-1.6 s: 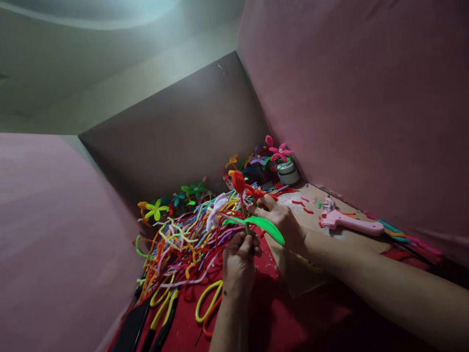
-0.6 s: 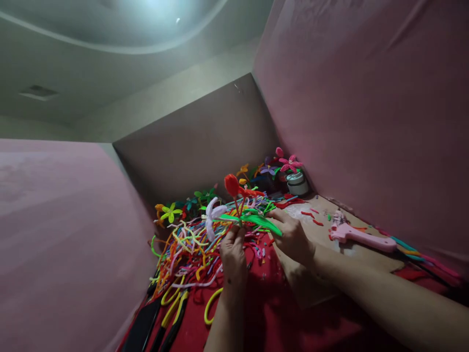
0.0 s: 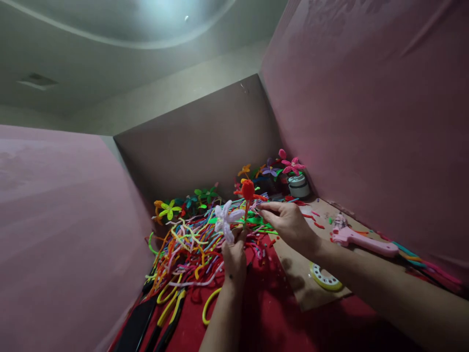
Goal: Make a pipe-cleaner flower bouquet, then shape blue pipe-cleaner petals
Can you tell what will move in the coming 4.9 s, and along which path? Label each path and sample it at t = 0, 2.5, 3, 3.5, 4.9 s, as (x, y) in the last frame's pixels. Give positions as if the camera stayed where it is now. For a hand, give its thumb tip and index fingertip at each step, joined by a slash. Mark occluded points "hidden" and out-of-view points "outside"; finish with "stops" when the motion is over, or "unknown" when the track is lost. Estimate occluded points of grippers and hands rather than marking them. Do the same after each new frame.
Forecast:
red and lavender pipe-cleaner flower bouquet: (240, 212) (228, 186) stops
right hand: (261, 212)/(255, 211) (225, 182)/(230, 180) (227, 186)/(232, 186) (230, 186)/(230, 189) (247, 255)/(248, 260)

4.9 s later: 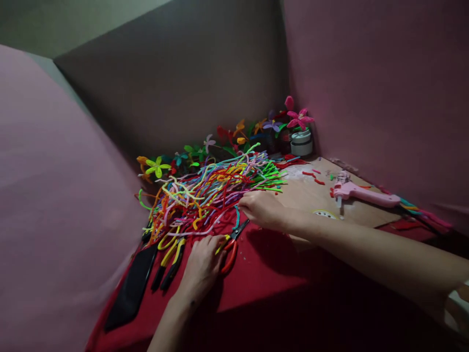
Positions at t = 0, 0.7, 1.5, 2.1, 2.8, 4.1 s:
bunch of light blue pipe cleaners: hidden hidden hidden hidden (216, 182) (207, 175)
left hand: (222, 250)/(227, 242) (219, 218)/(218, 207) (214, 198)/(217, 200) (219, 191)/(215, 187) (205, 189)/(205, 189) unknown
right hand: (245, 208)/(245, 213) (251, 225)/(251, 230) (249, 228)/(250, 234) (251, 227)/(250, 233) (230, 186)/(232, 189) (198, 187)/(199, 185)

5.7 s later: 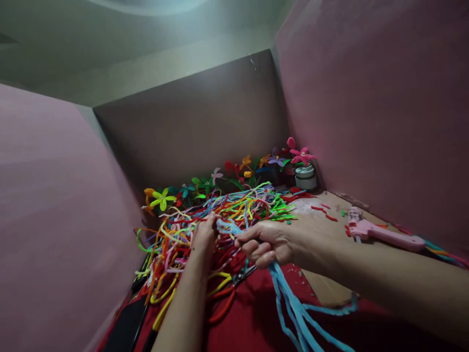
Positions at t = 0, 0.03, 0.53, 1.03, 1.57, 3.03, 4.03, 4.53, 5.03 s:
bunch of light blue pipe cleaners: (274, 268) (278, 270) (269, 239) (279, 233) (281, 233) (268, 235) (263, 241) (270, 232) (274, 239)
right hand: (241, 239)/(244, 239) (242, 239)/(246, 240) (269, 207)/(269, 203) (274, 210)/(276, 206) (284, 196)/(277, 196) (273, 217)/(274, 215) (271, 233)/(268, 242) (268, 214)/(264, 226) (296, 179)/(291, 184)

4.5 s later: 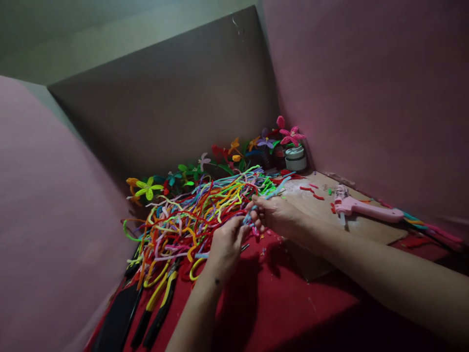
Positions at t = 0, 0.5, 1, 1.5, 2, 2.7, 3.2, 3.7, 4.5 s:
single light blue pipe cleaner: hidden (259, 206) (255, 204) (256, 203) (252, 203) (239, 216) (238, 213) (226, 218) (239, 230)
left hand: (247, 227)/(249, 225) (245, 228)/(247, 236) (231, 228)/(227, 240) (232, 226)/(227, 237) (234, 219)/(232, 228) (202, 214)/(209, 209) (182, 215)/(185, 219) (174, 216)/(182, 217) unknown
right hand: (253, 197)/(249, 210) (282, 161)/(276, 166) (296, 154)/(290, 154) (300, 157)/(294, 158) (260, 186)/(260, 185) (260, 196)/(261, 198) (274, 181)/(273, 177) (244, 209)/(240, 217) (261, 191)/(259, 187)

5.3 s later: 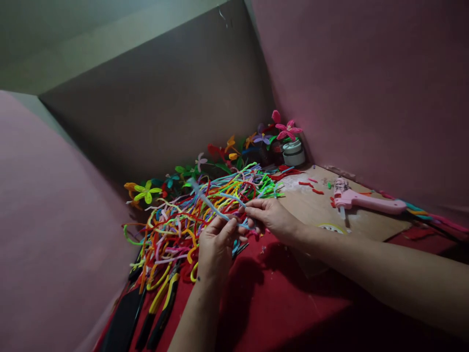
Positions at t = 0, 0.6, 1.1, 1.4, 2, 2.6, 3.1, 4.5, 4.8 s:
single light blue pipe cleaner: (228, 217) (222, 218) (218, 216) (221, 218) (223, 218) (224, 218) (230, 221) (236, 220) (240, 217)
left hand: (237, 220)/(235, 218) (236, 218)/(239, 218) (228, 216)/(231, 213) (232, 218)/(235, 213) (233, 219)/(238, 217) (232, 218)/(232, 227) (238, 221)/(235, 234) (242, 225)/(240, 229) (239, 228)/(243, 224)
right hand: (243, 209)/(241, 216) (240, 219)/(243, 226) (239, 225)/(245, 229) (239, 227)/(245, 229) (240, 227)/(240, 235) (240, 235)/(247, 234) (241, 233)/(246, 236) (243, 230)/(245, 234) (245, 230)/(247, 233)

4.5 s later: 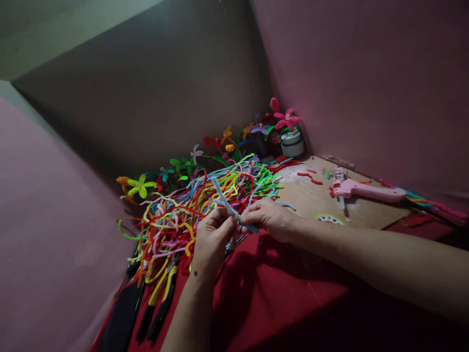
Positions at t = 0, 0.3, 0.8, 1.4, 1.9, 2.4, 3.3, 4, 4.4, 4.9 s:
single light blue pipe cleaner: (234, 212) (238, 209) (241, 215) (232, 228) (233, 221) (239, 218) (239, 222) (236, 223) (237, 221) (240, 223)
left hand: (239, 217)/(237, 220) (237, 220)/(241, 216) (241, 231)/(242, 237) (236, 230)/(229, 241) (230, 224)/(232, 220) (238, 221)/(237, 231) (243, 226)/(238, 238) (240, 226)/(236, 239) (238, 226)/(236, 232) (239, 224)/(239, 228)
right hand: (241, 222)/(243, 226) (243, 221)/(245, 225) (247, 232)/(250, 235) (243, 229)/(248, 239) (241, 223)/(242, 230) (246, 225)/(247, 234) (246, 228)/(244, 233) (243, 226)/(240, 230) (240, 219)/(240, 224) (245, 226)/(242, 233)

